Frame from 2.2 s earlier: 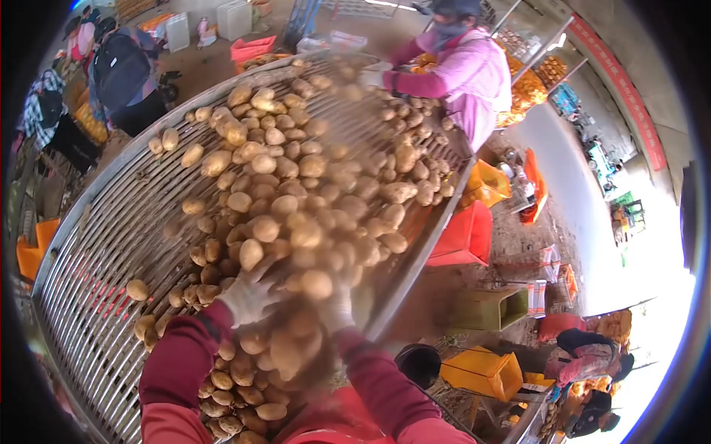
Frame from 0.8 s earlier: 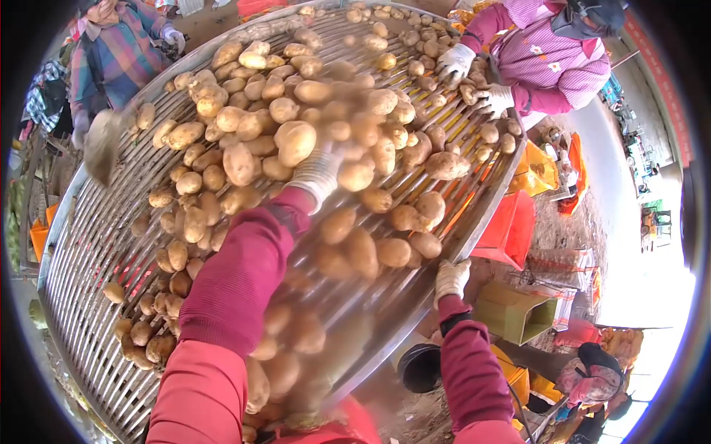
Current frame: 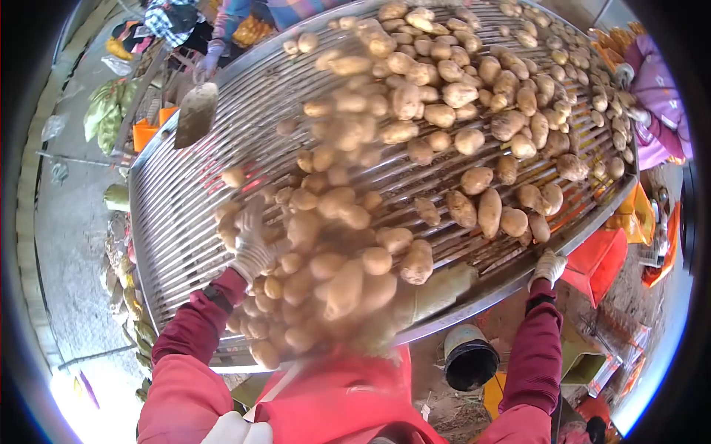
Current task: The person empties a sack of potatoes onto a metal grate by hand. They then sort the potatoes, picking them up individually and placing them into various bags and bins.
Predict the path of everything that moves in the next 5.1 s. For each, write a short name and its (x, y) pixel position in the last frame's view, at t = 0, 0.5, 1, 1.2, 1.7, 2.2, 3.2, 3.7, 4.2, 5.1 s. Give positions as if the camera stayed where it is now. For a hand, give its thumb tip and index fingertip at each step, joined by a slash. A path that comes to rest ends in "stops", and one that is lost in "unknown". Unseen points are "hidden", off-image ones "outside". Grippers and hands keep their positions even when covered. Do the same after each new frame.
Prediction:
rolled green sack tied with red string: (428, 297) (428, 297) (428, 297) (428, 297) (428, 297) (428, 297) (428, 297) (428, 297) (428, 297) (415, 305)
pile of potatoes: (378, 166) (430, 133) (453, 106) (459, 101) (464, 100) (456, 112) (456, 112) (389, 178) (372, 216) (346, 213)
large oval potato: hidden hidden hidden hidden (518, 125) (530, 165) (614, 321) hidden hidden hidden
left hand: (293, 237)/(265, 194) (414, 223)/(414, 189) (516, 135)/(503, 121) (516, 133)/(499, 116) (529, 143)/(505, 119) (535, 168)/(525, 125) (336, 327)/(347, 317) (244, 325)/(241, 313) (287, 343)/(258, 318) (270, 347)/(264, 330)
right hand: (547, 250)/(553, 250) (544, 250)/(554, 252) (545, 250)/(558, 250) (546, 250)/(558, 249) (546, 250)/(557, 249) (544, 247)/(554, 249) (606, 344)/(600, 336) (526, 259)/(530, 260) (546, 254)/(544, 260) (404, 314)/(397, 300)

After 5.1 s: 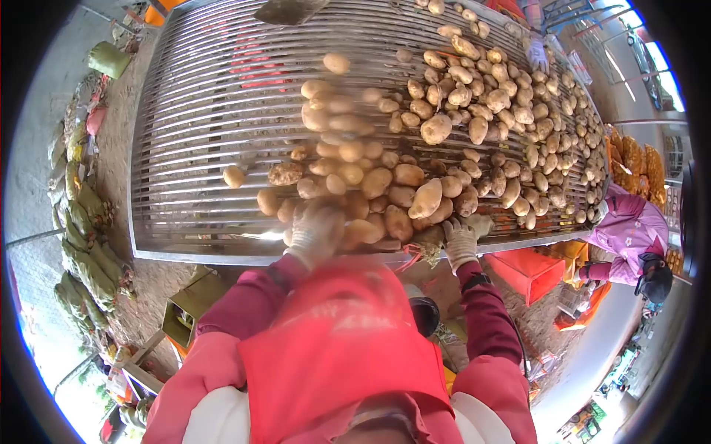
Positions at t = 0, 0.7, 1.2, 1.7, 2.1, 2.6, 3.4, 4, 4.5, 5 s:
rolled green sack tied with red string: (450, 233) (491, 167) (189, 226) (259, 211) (298, 192) (435, 101) (405, 145) (344, 198) (389, 193) (405, 191)
pile of potatoes: (444, 144) (424, 157) (414, 169) (421, 165) (451, 155) (486, 147) (485, 147) (469, 151) (466, 148) (470, 143)
left hand: (340, 234)/(343, 213) (320, 199)/(322, 188) (196, 238)/(201, 230) (264, 213)/(261, 204) (309, 217)/(307, 190) (434, 114)/(446, 108) (412, 164)/(412, 155) (333, 233)/(345, 207) (363, 223)/(393, 201) (399, 199)/(410, 188)
right hand: (447, 236)/(445, 223) (498, 205)/(514, 185) (232, 265)/(223, 242) (270, 268)/(276, 231) (327, 237)/(321, 212) (454, 148)/(470, 123) (431, 197)/(445, 165) (367, 243)/(377, 220) (382, 257)/(407, 233) (413, 242)/(434, 218)

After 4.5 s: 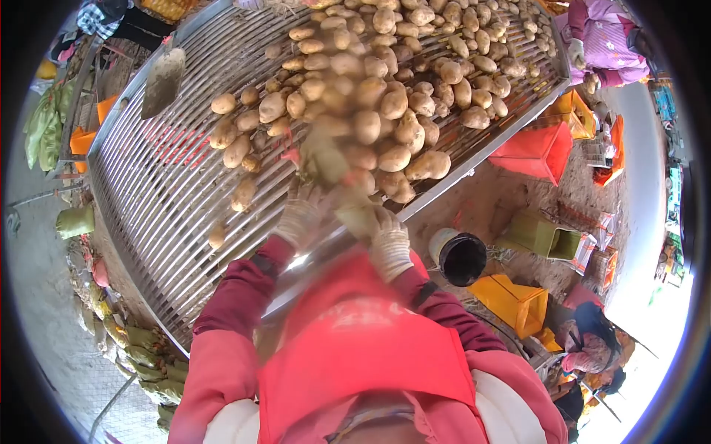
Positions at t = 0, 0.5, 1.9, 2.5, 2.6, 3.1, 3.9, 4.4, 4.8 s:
rolled green sack tied with red string: (337, 178) (355, 162) (460, 76) (259, 150) (217, 176) (223, 213) (379, 41) (397, 42) (220, 103)
pile of potatoes: (372, 89) (380, 80) (442, 14) (403, 17) (403, 17) (403, 17) (438, 26) (450, 25) (452, 27)
left hand: (330, 221)/(339, 185) (349, 177)/(354, 159) (449, 77)/(455, 64) (266, 164)/(223, 140) (227, 196)/(185, 183) (234, 213)/(205, 216) (397, 44)/(378, 25) (407, 36)/(402, 26) (235, 100)/(206, 91)
right hand: (366, 239)/(371, 204) (387, 207)/(389, 173) (475, 104)/(478, 95) (308, 201)/(314, 164) (353, 184)/(354, 159) (485, 154)/(490, 154) (486, 153)/(499, 152) (483, 161)/(498, 151) (483, 164)/(490, 157)

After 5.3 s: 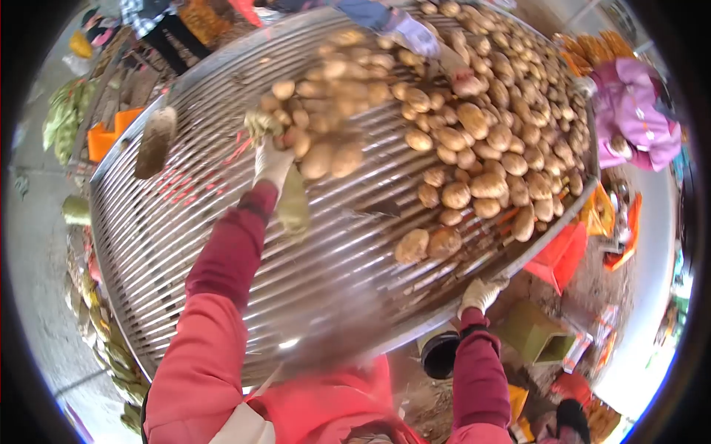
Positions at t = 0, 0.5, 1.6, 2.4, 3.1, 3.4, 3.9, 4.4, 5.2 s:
rolled green sack tied with red string: (280, 172) (398, 193) (430, 219) (385, 230) (390, 232) (389, 230) (392, 229) (388, 228) (399, 239)
pile of potatoes: (478, 133) (493, 138) (462, 156) (499, 150) stops
left hand: (291, 149)/(279, 139) (411, 195)/(404, 170) (444, 229)/(432, 177) (378, 260)/(377, 221) (385, 260)/(380, 218) (381, 258)/(379, 219) (386, 263)/(373, 232) (391, 260)/(374, 233) (404, 267)/(371, 243)
right hand: (479, 281)/(499, 274) (479, 277)/(505, 276) (478, 276)/(503, 277) (542, 228)/(540, 231) (553, 216)/(553, 220) (551, 217)/(552, 220) (548, 208)/(552, 207) (550, 210)/(549, 208) (552, 206)/(548, 203)

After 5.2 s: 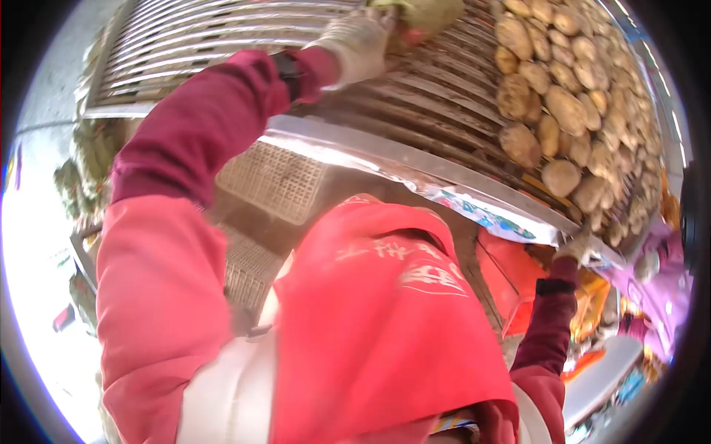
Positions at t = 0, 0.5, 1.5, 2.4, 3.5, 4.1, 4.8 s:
rolled green sack tied with red string: (417, 20) (417, 15) (417, 15) (369, 13) (392, 7) (397, 8) (390, 15)
oblong potato: hidden hidden hidden (630, 207) (625, 161) hidden hidden
left hand: (396, 60)/(382, 2) (384, 58)/(394, 4) (388, 58)/(388, 2) (375, 38)/(344, 1) (402, 44)/(370, 2) (413, 43)/(373, 1) (405, 42)/(366, 2)
right hand: (590, 216)/(583, 217) (591, 219)/(586, 218) (612, 229)/(613, 225) (625, 219)/(636, 209) (635, 164)/(637, 155) (615, 166)/(616, 142) (596, 124)/(599, 108)

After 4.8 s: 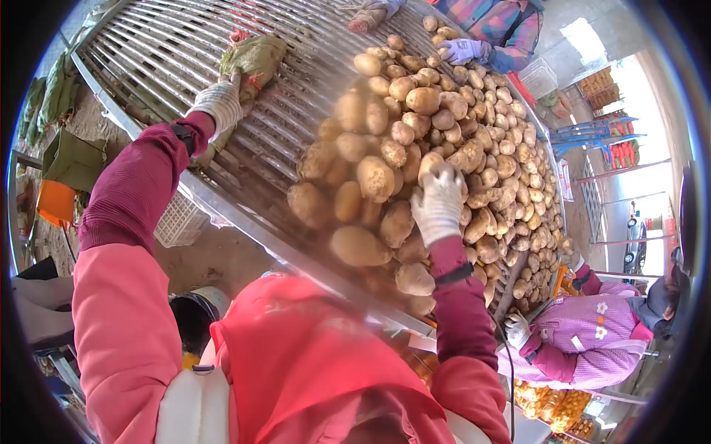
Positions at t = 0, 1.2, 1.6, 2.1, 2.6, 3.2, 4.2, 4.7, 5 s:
rolled green sack tied with red string: (244, 80) (222, 105) stops
rough-skinned oval potato: hidden (319, 162) (255, 133) (280, 132) stops
large brown potato: (310, 205) (306, 204) (282, 179) stops
large pale potato: (375, 179) (375, 179) (375, 179) (369, 172) (322, 160) hidden (308, 165) stops
left hand: (247, 103)/(234, 67) (334, 230)/(352, 180) (252, 195)/(259, 164) (255, 202)/(254, 197) (256, 205)/(251, 201) (257, 199)/(251, 197) (260, 200)/(253, 201) (261, 201)/(254, 200) (258, 200)/(258, 195)
right hand: (420, 195)/(425, 178) (436, 285)/(445, 271) (435, 286)/(445, 273) (347, 189)/(364, 157) (301, 203)/(297, 173) (299, 143)/(302, 145) (372, 155)/(362, 132) (299, 157)/(300, 150) (303, 141)/(309, 136)

